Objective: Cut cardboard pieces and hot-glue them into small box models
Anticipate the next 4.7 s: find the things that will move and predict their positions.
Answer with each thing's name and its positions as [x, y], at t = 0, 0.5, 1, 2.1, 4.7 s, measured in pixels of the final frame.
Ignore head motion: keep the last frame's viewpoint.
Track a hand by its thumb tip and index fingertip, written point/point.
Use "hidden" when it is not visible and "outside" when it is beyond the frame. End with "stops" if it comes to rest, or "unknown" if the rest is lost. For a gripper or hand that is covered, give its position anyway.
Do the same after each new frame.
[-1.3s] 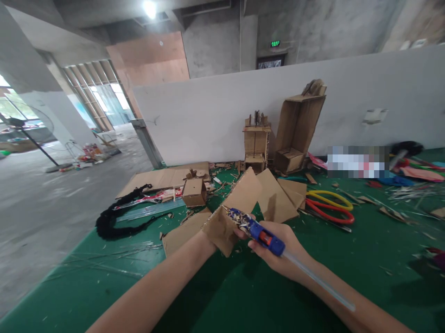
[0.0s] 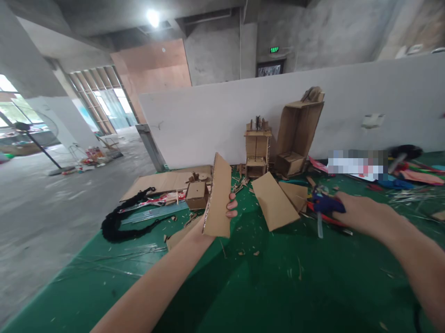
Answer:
blue hot glue gun: [327, 204] [334, 211] [347, 224] stops
long plain cardboard panel: [219, 196] [221, 200] [213, 194] [219, 195] [225, 203]
printed cardboard panel with red tape: [275, 201] [275, 201] [268, 200] [272, 208] [282, 220]
left hand: [224, 191]/[227, 193] [227, 195]/[230, 196] [216, 187]/[221, 187] [219, 179]/[218, 176] [229, 192]/[235, 200]
right hand: [329, 209]/[332, 205] [295, 200]/[304, 200] [286, 204]/[281, 197] [289, 210]/[266, 203] [295, 200]/[288, 195]

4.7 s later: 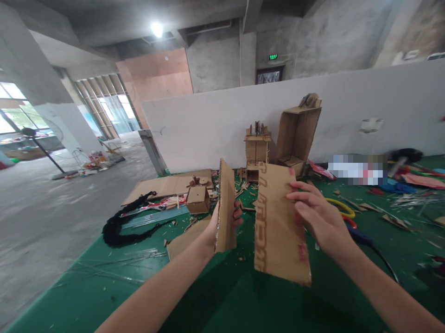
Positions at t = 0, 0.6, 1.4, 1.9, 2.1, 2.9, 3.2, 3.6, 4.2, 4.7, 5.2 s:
long plain cardboard panel: [226, 206] [231, 208] [238, 211] [239, 212] [240, 212] [242, 214] [242, 214] [243, 211] [253, 199] stops
printed cardboard panel with red tape: [282, 223] [276, 214] [270, 216] [269, 217] [270, 217] [270, 218] [270, 217] [270, 216] [281, 212] stops
right hand: [295, 204]/[288, 199] [287, 201]/[293, 177] [284, 205]/[291, 180] [283, 206]/[289, 180] [284, 207]/[290, 181] [282, 205]/[288, 182] [281, 205]/[289, 182] [282, 204]/[290, 183] [293, 199]/[299, 184] [281, 204]/[297, 186] [281, 205]/[297, 186]

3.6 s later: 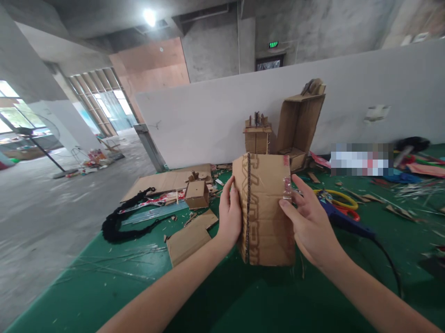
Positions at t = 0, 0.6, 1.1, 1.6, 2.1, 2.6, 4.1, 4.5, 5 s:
long plain cardboard panel: [242, 205] [252, 192] [253, 193] [253, 194] [252, 194] [253, 193] [244, 197] stops
printed cardboard panel with red tape: [270, 210] [281, 206] [279, 207] [279, 208] [278, 208] [279, 208] [270, 213] stops
left hand: [234, 188]/[235, 177] [248, 193]/[245, 184] [248, 195]/[244, 185] [248, 197]/[246, 186] [248, 197]/[247, 185] [249, 197]/[249, 184] [237, 192]/[242, 180] stops
right hand: [283, 197]/[292, 175] [294, 191]/[300, 176] [282, 197]/[299, 178] [282, 199]/[298, 179] [281, 199]/[298, 178] [282, 199]/[300, 178] [272, 208]/[291, 182] stops

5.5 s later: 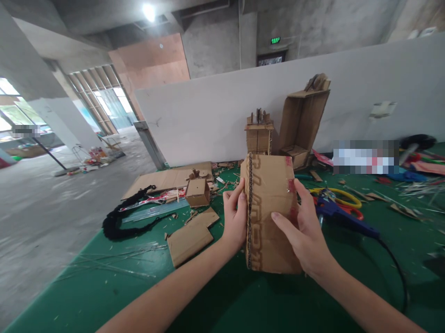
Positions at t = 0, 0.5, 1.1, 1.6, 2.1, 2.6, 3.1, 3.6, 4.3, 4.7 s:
long plain cardboard panel: [245, 198] [246, 195] hidden hidden hidden hidden hidden hidden [265, 211] [260, 210]
printed cardboard panel with red tape: [273, 213] [277, 205] [251, 204] [245, 226] [247, 227] [246, 225] [253, 224] [254, 226] [263, 226] [262, 225]
left hand: [241, 193]/[242, 178] [243, 190]/[240, 175] [213, 181]/[215, 160] [230, 230]/[231, 225] [229, 223]/[230, 225] [230, 223]/[234, 220] [234, 225]/[239, 222] [234, 226]/[238, 222] stops
right hand: [275, 210]/[293, 181] [281, 202]/[296, 170] [265, 210]/[234, 182] [261, 228]/[228, 214] [262, 227]/[230, 215] [262, 228]/[231, 215] [274, 232]/[257, 219] [276, 234]/[259, 224] [252, 207]/[243, 205] [259, 197]/[254, 194]

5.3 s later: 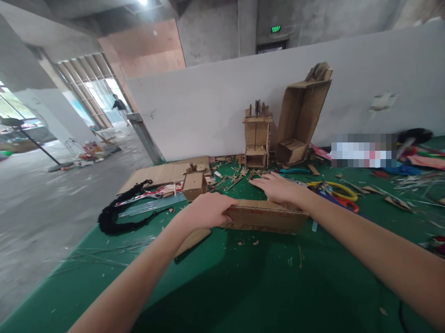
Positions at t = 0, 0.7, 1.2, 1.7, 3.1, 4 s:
long plain cardboard panel: [257, 203] [258, 203] [258, 206] [259, 226] [224, 220] [225, 220]
printed cardboard panel with red tape: [259, 218] [259, 219] [258, 222] [261, 210] [244, 215] [242, 215]
small square cardboard piece: [282, 203] [285, 200] [287, 198] [284, 190] stops
left hand: [229, 218]/[235, 213] [229, 218]/[233, 214] [228, 218]/[232, 216] [225, 199]/[239, 200] [225, 188]/[227, 171] [227, 187]/[230, 174]
right hand: [271, 193]/[248, 182] [269, 189]/[268, 182] [273, 188]/[271, 188] unknown

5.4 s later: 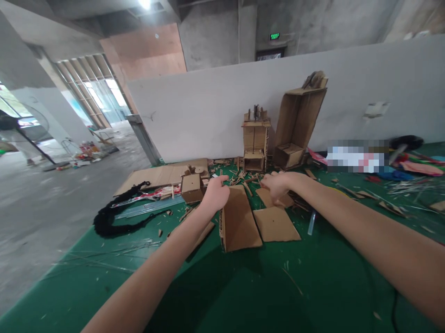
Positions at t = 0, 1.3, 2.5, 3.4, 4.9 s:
small cardboard piece: [274, 198] [240, 239] stops
right hand: [276, 202]/[264, 191] [243, 234]/[244, 234] [244, 238]/[245, 238] [244, 239]/[245, 238] [243, 242]/[244, 242]

